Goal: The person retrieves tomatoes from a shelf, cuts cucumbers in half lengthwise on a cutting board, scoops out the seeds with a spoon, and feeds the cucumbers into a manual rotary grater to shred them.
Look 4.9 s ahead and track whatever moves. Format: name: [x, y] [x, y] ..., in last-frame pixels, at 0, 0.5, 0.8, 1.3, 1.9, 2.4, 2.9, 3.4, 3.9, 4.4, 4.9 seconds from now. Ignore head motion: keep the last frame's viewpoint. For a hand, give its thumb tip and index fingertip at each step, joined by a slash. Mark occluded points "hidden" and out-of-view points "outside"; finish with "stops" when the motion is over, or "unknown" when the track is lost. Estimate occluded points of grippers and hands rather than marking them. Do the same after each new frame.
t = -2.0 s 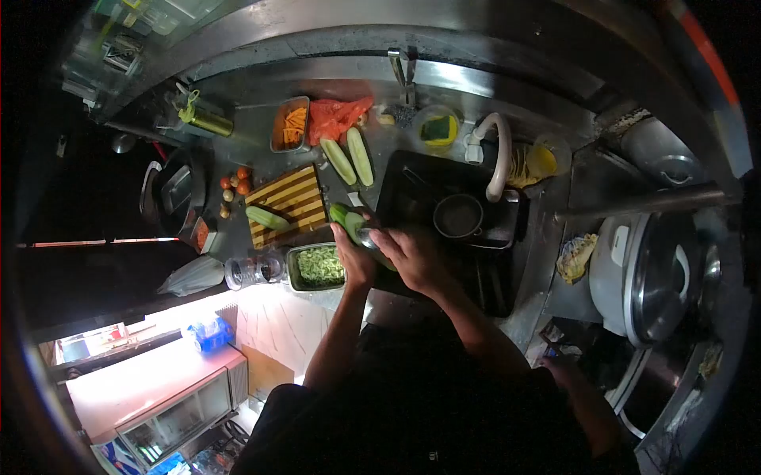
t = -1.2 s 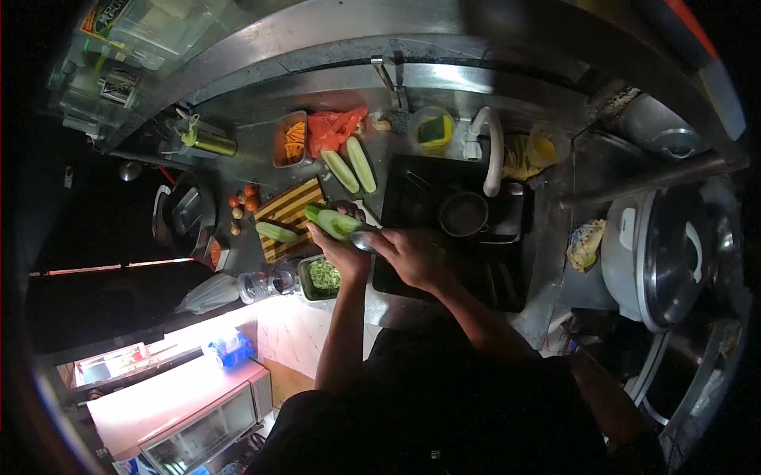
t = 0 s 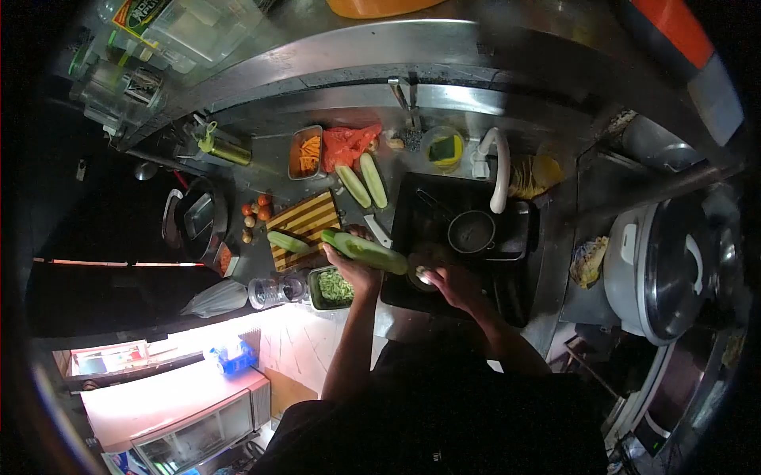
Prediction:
cucumber half: [365, 252] [358, 252] [378, 264] [368, 258] [322, 204] stops
cucumber half: [289, 242] [289, 242] [289, 242] [289, 242] [289, 242] [288, 247] [353, 260] [382, 261] [358, 266] [368, 267] [374, 264]
metal spoon: [427, 277] [373, 261] [411, 278] [394, 268] [330, 209] [293, 239] [386, 255] [408, 252] [363, 268] [384, 270] [418, 269]
left hand: [322, 246]/[348, 233] [333, 247]/[360, 240] [337, 251]/[364, 245] [332, 247]/[359, 239] [320, 283]/[334, 282] [307, 304]/[322, 304] [322, 267]/[356, 254] [333, 245]/[364, 244] [330, 255]/[360, 254] [332, 256]/[359, 253] [330, 255]/[356, 249]
right hand: [428, 277]/[429, 274] [375, 262]/[381, 264] [413, 282]/[419, 275] [388, 266]/[387, 257] [331, 219]/[334, 215] [298, 254]/[297, 241] [379, 273]/[396, 270] [413, 262]/[420, 257] [367, 269]/[374, 273] [385, 270]/[398, 282] [419, 270]/[418, 271]

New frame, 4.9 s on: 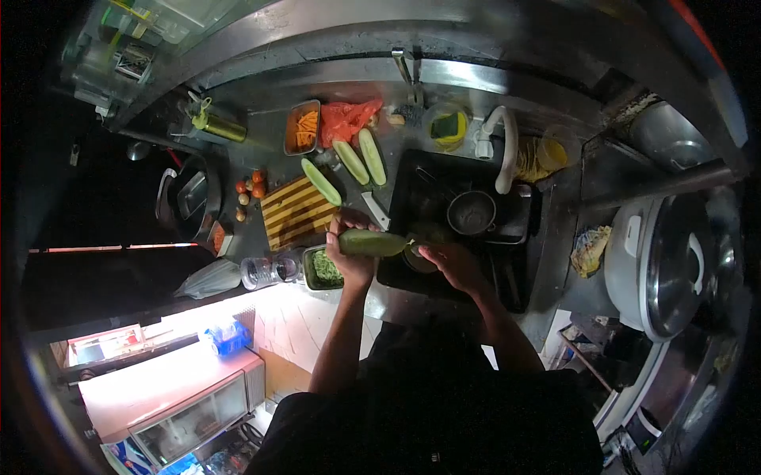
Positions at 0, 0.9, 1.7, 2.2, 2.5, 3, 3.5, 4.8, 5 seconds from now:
cucumber half: [372, 243] [374, 248] [371, 250] [364, 243] [352, 249] [336, 268] [328, 327] [198, 295] [205, 290]
metal spoon: [417, 249] [406, 248] [378, 255] [431, 258] [419, 244] [440, 252] [316, 208] [282, 201] [282, 201]
left hand: [325, 233]/[353, 227] [333, 238]/[361, 232] [335, 240]/[360, 235] [312, 233]/[341, 226] [298, 237]/[326, 233] [307, 257]/[328, 253] [288, 315]/[304, 312] [242, 288]/[235, 276] [255, 279]/[252, 269]
right hand: [419, 250]/[417, 252] [408, 250]/[408, 252] [385, 257]/[391, 256] [429, 261]/[434, 258] [417, 252]/[424, 259] [422, 260]/[431, 264] [297, 243]/[290, 231] [202, 289]/[204, 282] [210, 288]/[212, 281]

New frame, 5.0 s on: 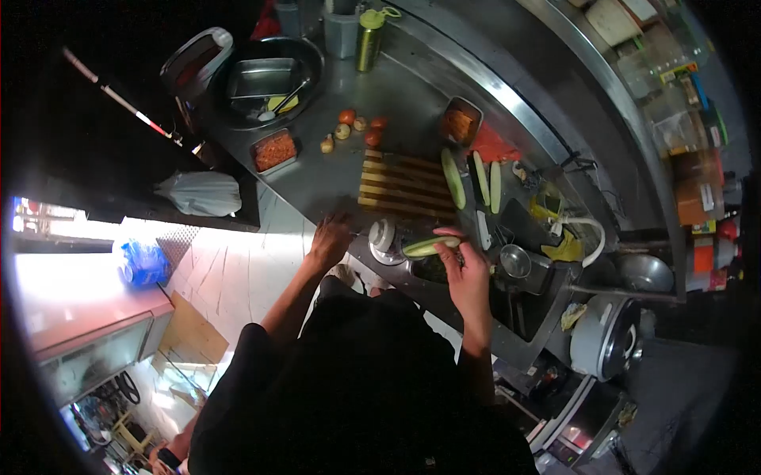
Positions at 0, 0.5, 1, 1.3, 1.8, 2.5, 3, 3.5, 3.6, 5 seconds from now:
cucumber half: [430, 246] [435, 250] [438, 239] [432, 243] [424, 249] [420, 247] stops
hand-crank rotary grater: [389, 241] [400, 241] [388, 244] [404, 232] [389, 248] [392, 250] [390, 248] [394, 243] [390, 249] [385, 244]
left hand: [353, 237]/[353, 223] [378, 194]/[374, 181] [349, 236]/[346, 232] [384, 185]/[381, 184] [353, 222]/[351, 214] [359, 205]/[354, 200] [349, 237]/[346, 233] [352, 276]/[349, 269] [344, 265]/[340, 259] [356, 209]/[348, 206]
right hand: [437, 246]/[440, 238] [442, 250]/[443, 237] [446, 241]/[448, 228] [439, 244]/[440, 232] [434, 245]/[432, 236] [433, 245]/[427, 234] [426, 248]/[425, 234] [423, 248]/[423, 231] [423, 249]/[423, 231] [424, 250]/[428, 234]

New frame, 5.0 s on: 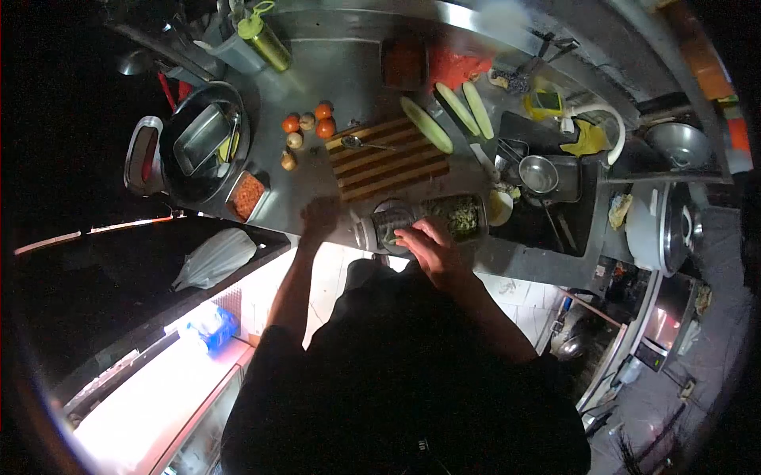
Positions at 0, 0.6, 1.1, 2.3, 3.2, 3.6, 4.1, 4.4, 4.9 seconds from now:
hand-crank rotary grater: [385, 229] [388, 230] [385, 230] [366, 233] [389, 225] [380, 224] [368, 229] [365, 231] [365, 237]
left hand: [339, 212]/[331, 212] [342, 231]/[335, 229] [353, 286]/[349, 282] [331, 231]/[332, 223] [330, 213]/[327, 210] [333, 210]/[329, 214] [330, 214]/[329, 219] [333, 216]/[328, 218] [333, 215]/[330, 212]
right hand: [404, 244]/[397, 230] [406, 239]/[398, 227] [400, 251]/[396, 236] [389, 256]/[402, 260] [409, 239]/[402, 233] [475, 239]/[475, 235] [446, 240]/[445, 229] [442, 238]/[441, 230] [483, 204]/[489, 191]

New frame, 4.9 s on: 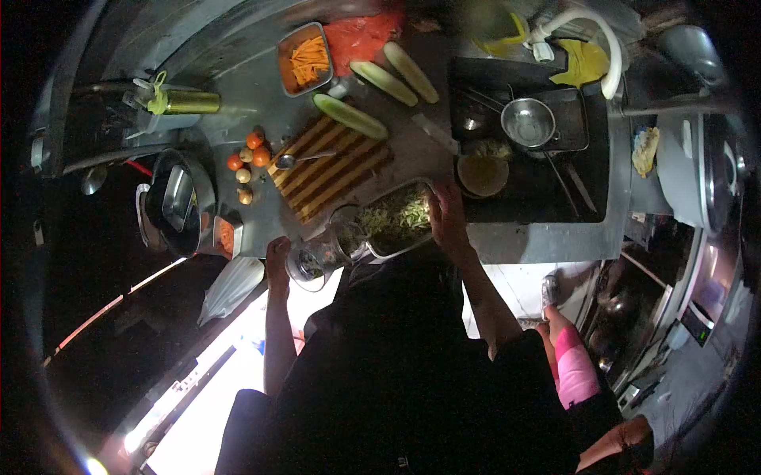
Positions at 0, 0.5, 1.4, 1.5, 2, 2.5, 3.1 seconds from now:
hand-crank rotary grater: [323, 253] [327, 256] [331, 255] [330, 254] [330, 250] [336, 243] [274, 277]
left hand: [283, 244]/[284, 239] [286, 242]/[285, 237] [289, 242]/[292, 238] [289, 242]/[292, 239] [300, 240]/[297, 248] [292, 230]/[288, 235] [239, 252]/[245, 261]
right hand: [426, 198]/[433, 178] [374, 234]/[350, 212] [405, 224]/[402, 208] [405, 218]/[400, 202] [313, 286]/[305, 275] [314, 304]/[308, 294] [316, 294]/[310, 284]

